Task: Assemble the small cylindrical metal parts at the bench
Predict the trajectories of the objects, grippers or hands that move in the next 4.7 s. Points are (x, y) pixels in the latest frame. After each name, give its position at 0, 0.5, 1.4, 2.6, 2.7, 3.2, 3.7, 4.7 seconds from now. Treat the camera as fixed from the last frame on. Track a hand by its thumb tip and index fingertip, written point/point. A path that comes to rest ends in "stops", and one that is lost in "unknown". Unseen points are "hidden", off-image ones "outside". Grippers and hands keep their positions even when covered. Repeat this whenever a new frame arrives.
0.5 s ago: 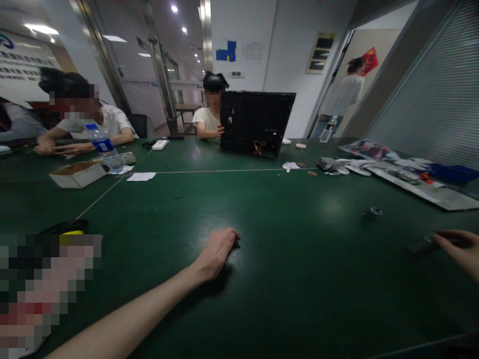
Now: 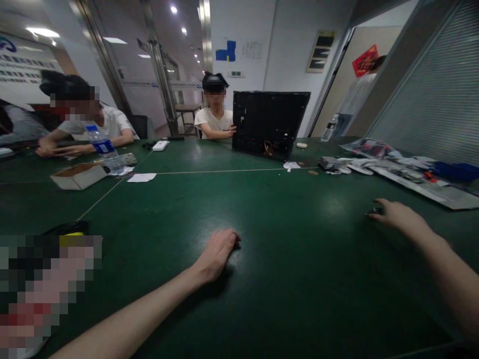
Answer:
small cylindrical metal motor: (373, 211) (323, 204) (242, 255) (246, 265) (247, 271) (248, 283) (243, 262) (249, 276)
left hand: (233, 234)/(242, 245) (234, 235)/(242, 245) (236, 233)/(241, 236) (248, 268)/(247, 252) (249, 272)/(249, 256) (252, 281)/(248, 265) (246, 269)/(244, 252) (252, 280)/(248, 264)
right hand: (372, 212)/(377, 202) (321, 208)/(320, 200) (244, 269)/(233, 247) (252, 269)/(239, 259) (252, 273)/(239, 261) (252, 280)/(241, 271) (249, 272)/(238, 256) (250, 284)/(242, 268)

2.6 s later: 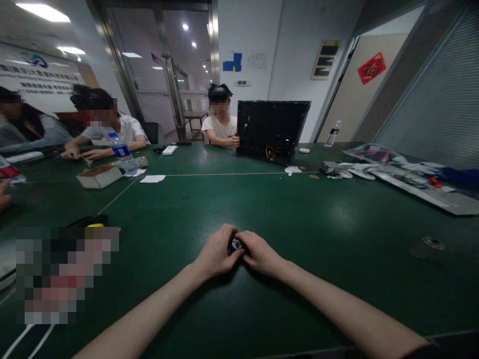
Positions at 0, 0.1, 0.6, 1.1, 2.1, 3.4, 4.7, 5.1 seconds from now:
small cylindrical metal motor: (237, 244) (236, 248) (237, 256) (234, 242) (237, 251) (239, 255) (234, 244) (233, 238)
left hand: (240, 250)/(240, 237) (241, 253)/(241, 240) (242, 260)/(239, 248) (238, 250)/(237, 237) (242, 258)/(239, 246) (243, 261)/(240, 249) (238, 250)/(237, 240) (237, 246)/(236, 233)
right hand: (244, 253)/(233, 244) (244, 256)/(233, 246) (243, 261)/(234, 253) (241, 254)/(232, 241) (241, 262)/(235, 250) (242, 264)/(238, 254) (241, 257)/(233, 244) (237, 256)/(231, 235)

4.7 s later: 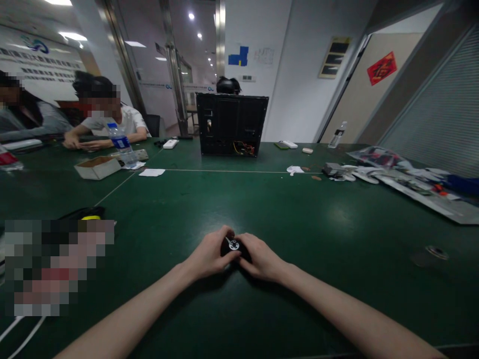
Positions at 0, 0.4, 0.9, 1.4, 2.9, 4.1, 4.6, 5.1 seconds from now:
left hand: (237, 253)/(236, 242) (237, 248)/(235, 235) (235, 238)/(236, 234) (236, 238)/(238, 236) (233, 242)/(244, 240) (242, 252)/(244, 237) (240, 255)/(243, 239) (240, 249)/(237, 245)
right hand: (240, 260)/(232, 246) (236, 259)/(230, 236) (235, 258)/(231, 231) (242, 235)/(236, 234) (239, 259)/(233, 235) stops

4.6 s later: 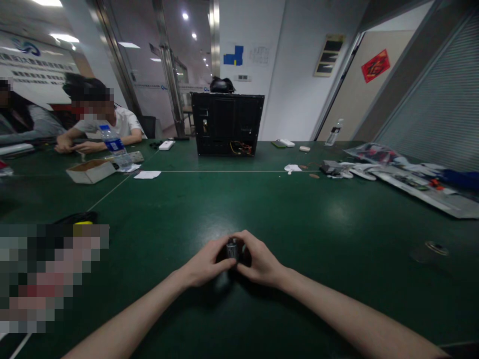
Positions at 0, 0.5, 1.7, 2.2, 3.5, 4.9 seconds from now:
left hand: (237, 261)/(240, 243) (237, 254)/(234, 249) (232, 244)/(231, 263) (232, 243)/(233, 262) (234, 253)/(235, 245) (231, 251)/(232, 242)
right hand: (238, 264)/(230, 241) (236, 263)/(228, 242) (234, 265)/(229, 245) (233, 267)/(231, 243) (237, 263)/(230, 239) (242, 250)/(239, 248)

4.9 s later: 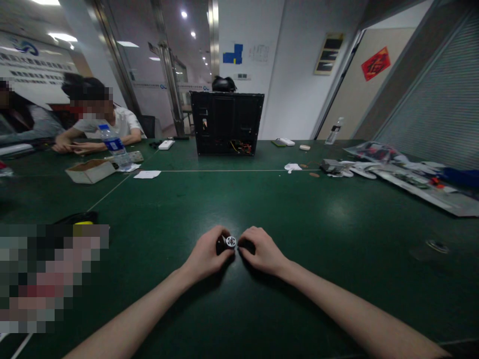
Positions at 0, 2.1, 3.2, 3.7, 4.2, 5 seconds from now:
small cylindrical metal motor: (231, 243) hidden (389, 233) stops
tiny dark metal part: hidden (240, 252) (242, 247) (239, 241) (237, 247) (234, 248)
left hand: (232, 250)/(232, 241) (214, 228)/(214, 234) (215, 229)/(215, 234) (219, 228)/(216, 221) (218, 229)/(215, 222) (218, 221)/(215, 225)

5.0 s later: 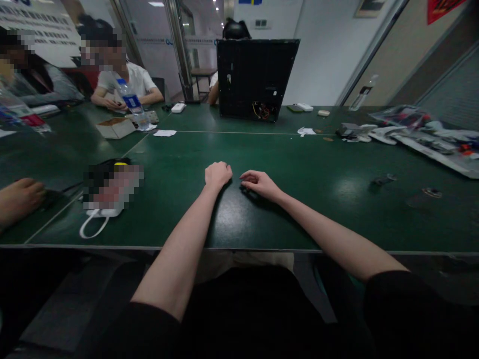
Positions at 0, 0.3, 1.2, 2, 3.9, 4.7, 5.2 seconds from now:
right hand: (242, 186)/(240, 181) (241, 188)/(241, 184) (242, 188)/(241, 185) (242, 193)/(240, 190) (401, 167)/(395, 172) (394, 169)/(390, 169) (386, 167)/(387, 164)

